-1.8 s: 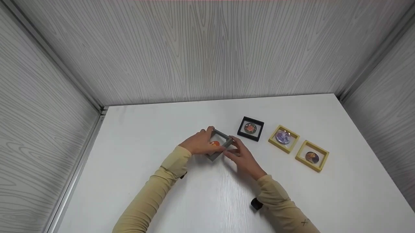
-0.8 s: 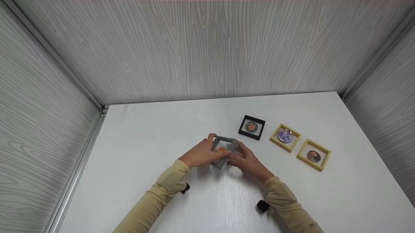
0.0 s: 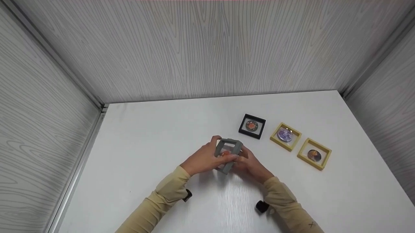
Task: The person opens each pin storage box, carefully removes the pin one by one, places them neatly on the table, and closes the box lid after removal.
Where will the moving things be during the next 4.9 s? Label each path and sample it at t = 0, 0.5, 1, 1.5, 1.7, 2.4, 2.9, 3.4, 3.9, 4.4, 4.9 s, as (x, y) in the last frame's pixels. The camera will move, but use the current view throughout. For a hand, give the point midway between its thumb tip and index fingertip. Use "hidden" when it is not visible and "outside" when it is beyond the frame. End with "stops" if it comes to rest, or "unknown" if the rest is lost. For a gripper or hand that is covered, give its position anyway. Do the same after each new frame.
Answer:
gray pin storage box: (228, 155) (226, 158) (219, 158) (212, 158) (209, 158) (199, 157) (193, 157) (190, 157) stops
orange round pin: (226, 155) (224, 158) (218, 158) (208, 158) hidden hidden hidden (186, 161) stops
left hand: (225, 143) (223, 147) (216, 146) (206, 144) (203, 143) (194, 143) (185, 144) (180, 144) (175, 143) (171, 142) (169, 143)
right hand: (229, 146) (227, 149) (223, 151) (219, 149) (217, 149) (205, 153) (201, 156) (200, 155) (200, 155) (201, 156) (196, 153)

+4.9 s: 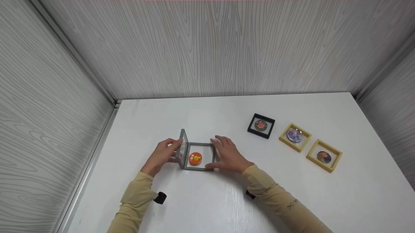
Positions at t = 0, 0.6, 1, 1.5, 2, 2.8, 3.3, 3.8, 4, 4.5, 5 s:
orange round pin: (195, 159) (195, 158) (195, 158) (195, 159) (196, 160) (216, 159) (231, 159) (241, 163) (244, 164) (249, 166) (249, 166)
right hand: (205, 150) (190, 153) (188, 154) (188, 155) (189, 157) (208, 156) (223, 156) (234, 160) (237, 161) (242, 162) (242, 162)

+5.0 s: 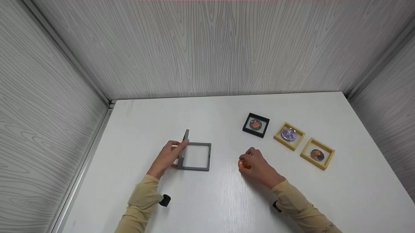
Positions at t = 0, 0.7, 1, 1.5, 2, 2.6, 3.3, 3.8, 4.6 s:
left hand: (181, 139) (182, 139) (184, 138) (187, 138) (190, 140) (193, 141) (196, 144) stops
right hand: (237, 161) (230, 150) (217, 144) (198, 134) (196, 135) (202, 139) (205, 143) stops

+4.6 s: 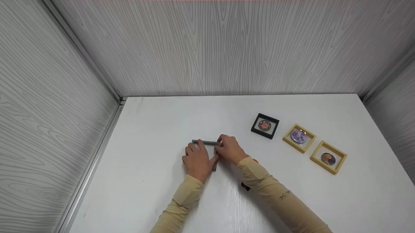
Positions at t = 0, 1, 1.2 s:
left hand: (206, 145) (224, 134) unknown
right hand: (213, 142) (245, 143) unknown

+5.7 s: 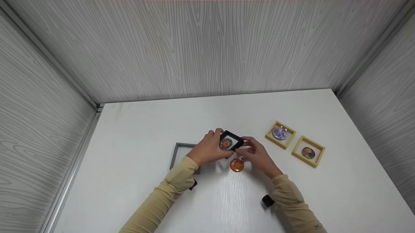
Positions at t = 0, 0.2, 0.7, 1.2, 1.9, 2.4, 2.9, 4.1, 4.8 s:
black pin storage box: (229, 143) (227, 147) (229, 156) (229, 162) (228, 168) (230, 173) (230, 175) (226, 183) (211, 189)
dark round pin with red center: (226, 144) (224, 147) (227, 157) (226, 163) (226, 169) (226, 174) (226, 177) (222, 184) (211, 190)
left hand: (225, 139) (224, 142) (226, 150) (227, 156) (230, 166) (233, 168) (232, 172) (230, 180) (209, 181)
right hand: (235, 141) (233, 143) (231, 148) (230, 155) (231, 162) (232, 165) (230, 167) (228, 176) (218, 178)

